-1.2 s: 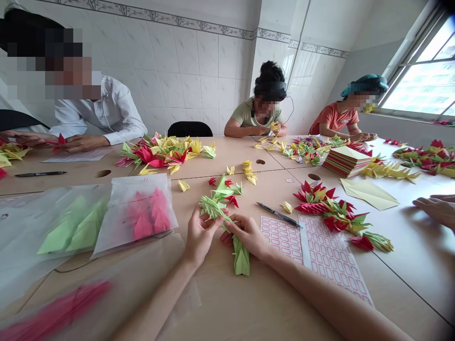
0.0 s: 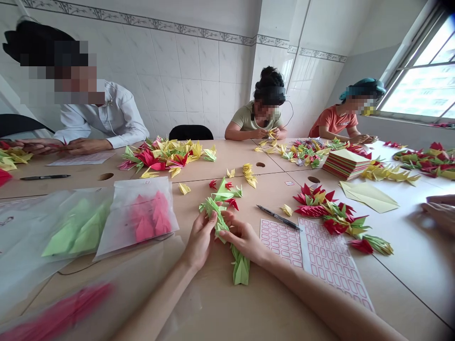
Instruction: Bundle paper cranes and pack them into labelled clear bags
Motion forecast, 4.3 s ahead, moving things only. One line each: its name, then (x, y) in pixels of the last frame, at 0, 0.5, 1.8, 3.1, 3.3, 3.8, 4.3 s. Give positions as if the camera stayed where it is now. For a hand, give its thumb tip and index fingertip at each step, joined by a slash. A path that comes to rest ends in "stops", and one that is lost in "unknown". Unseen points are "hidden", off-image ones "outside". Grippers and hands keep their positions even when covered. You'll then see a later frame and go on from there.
string of green paper cranes: (222, 227) (223, 240) (209, 235) (219, 229) (219, 227) (220, 225) (213, 222)
left hand: (218, 211)/(220, 200) (231, 221)/(233, 223) (195, 203)/(208, 219) (206, 207)/(212, 198) (211, 209)/(211, 197) (220, 215)/(213, 197) (209, 210)/(201, 198)
right hand: (222, 229)/(219, 232) (234, 219)/(226, 211) (218, 236)/(215, 230) (223, 230)/(222, 235) (224, 229)/(221, 233) (224, 225)/(222, 233) (224, 228)/(223, 229)

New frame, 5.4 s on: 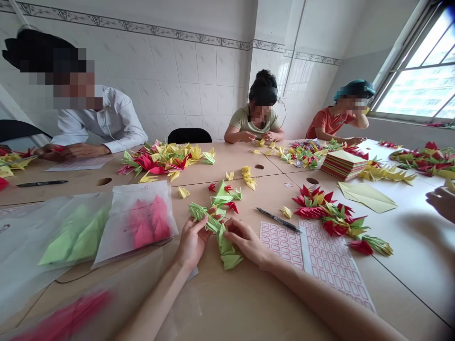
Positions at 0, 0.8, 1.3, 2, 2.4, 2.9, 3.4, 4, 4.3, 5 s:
left hand: (212, 216)/(212, 207) (206, 214)/(201, 211) (219, 222)/(207, 214) (216, 222)/(202, 212) (212, 216)/(206, 211) (206, 216)/(204, 209) (210, 215)/(206, 212) (215, 217)/(207, 214) (216, 217)/(208, 215) (202, 211)/(204, 205)
right hand: (224, 233)/(225, 236) (223, 236)/(220, 237) (223, 238)/(220, 235) (222, 240)/(219, 219) (225, 234)/(225, 226) (225, 240)/(224, 239) (224, 239)/(222, 237) (225, 237)/(224, 234) stops

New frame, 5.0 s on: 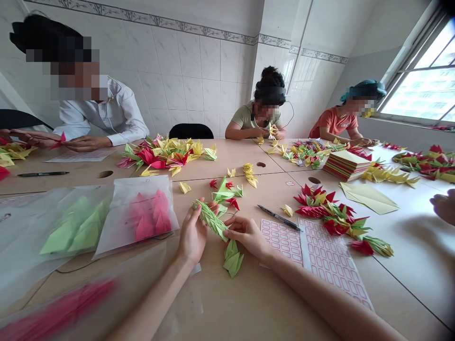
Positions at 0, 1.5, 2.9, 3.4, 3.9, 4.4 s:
string of green paper cranes: (218, 226) (211, 217) stops
left hand: (204, 206)/(205, 201) (209, 210)/(194, 202) (208, 211)/(201, 207) (207, 212)/(201, 202) (205, 210)/(198, 206) (205, 211)/(197, 207)
right hand: (223, 233)/(222, 228) (225, 234)/(225, 234) (218, 245)/(219, 221) (225, 233)/(234, 235) (221, 240)/(229, 234) (225, 236)/(225, 226)

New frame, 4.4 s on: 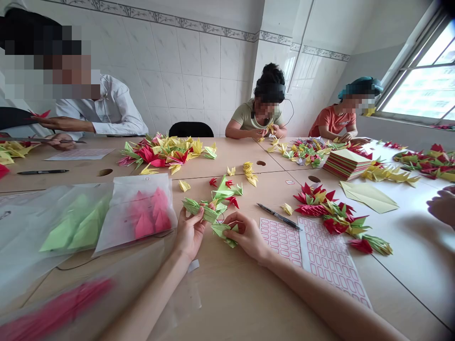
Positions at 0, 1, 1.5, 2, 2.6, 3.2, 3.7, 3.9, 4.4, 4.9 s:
string of green paper cranes: (211, 217) (211, 218) (211, 218) (213, 219) (215, 219) (217, 220) (216, 218) (218, 219) (230, 252) (226, 250)
left hand: (205, 209)/(197, 205) (206, 209)/(191, 202) (207, 209)/(193, 203) (211, 210)/(195, 201) (217, 214)/(202, 199) (219, 215)/(205, 200) (224, 217)/(207, 201) (226, 220)/(209, 201) (240, 260)/(242, 214) (239, 245)/(237, 209)
right hand: (224, 234)/(224, 224) (231, 234)/(231, 233) (231, 233)/(232, 232) (229, 234)/(231, 233) (225, 233)/(231, 227) (224, 234)/(230, 221) (223, 234)/(230, 222) (230, 222)/(232, 219) (239, 210)/(235, 223) (242, 209)/(240, 211)

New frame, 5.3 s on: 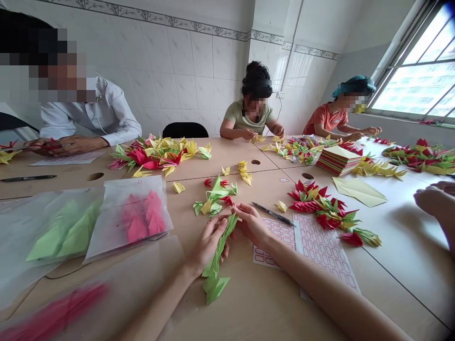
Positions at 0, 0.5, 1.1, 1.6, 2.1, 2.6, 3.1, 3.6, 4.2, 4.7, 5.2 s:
string of green paper cranes: (218, 253) (217, 255) (217, 255) (207, 238) (202, 234) (202, 229) (206, 227) (208, 229) (215, 221) (214, 218) (197, 210)
left hand: (227, 220)/(233, 217) (233, 222)/(233, 226) (233, 222)/(232, 230) (209, 208)/(210, 217) (191, 207)/(193, 215) (192, 210)/(192, 212) (198, 202)/(197, 202) (204, 205)/(203, 209) (212, 221)/(213, 204) (216, 221)/(217, 202) (203, 209)/(194, 196)
right hand: (234, 207)/(231, 214) (234, 209)/(234, 215) (239, 204)/(240, 208) (231, 210)/(219, 209) (208, 242)/(215, 253) (209, 240)/(217, 249) (211, 235)/(215, 244) (210, 242)/(215, 244) (220, 231)/(217, 235) (218, 229)/(217, 234) (222, 224)/(220, 216)

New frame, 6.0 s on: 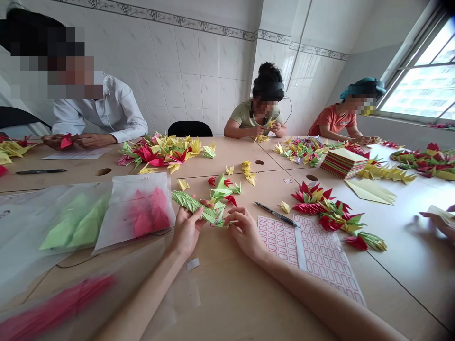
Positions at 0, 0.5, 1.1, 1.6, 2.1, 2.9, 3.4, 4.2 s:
right hand: (232, 228)/(224, 226) (224, 226)/(226, 218) (222, 226)/(223, 224) (230, 224)/(217, 221) (216, 249)/(219, 223) (221, 226)/(219, 229) (221, 224)/(223, 235) (223, 222)/(227, 237)

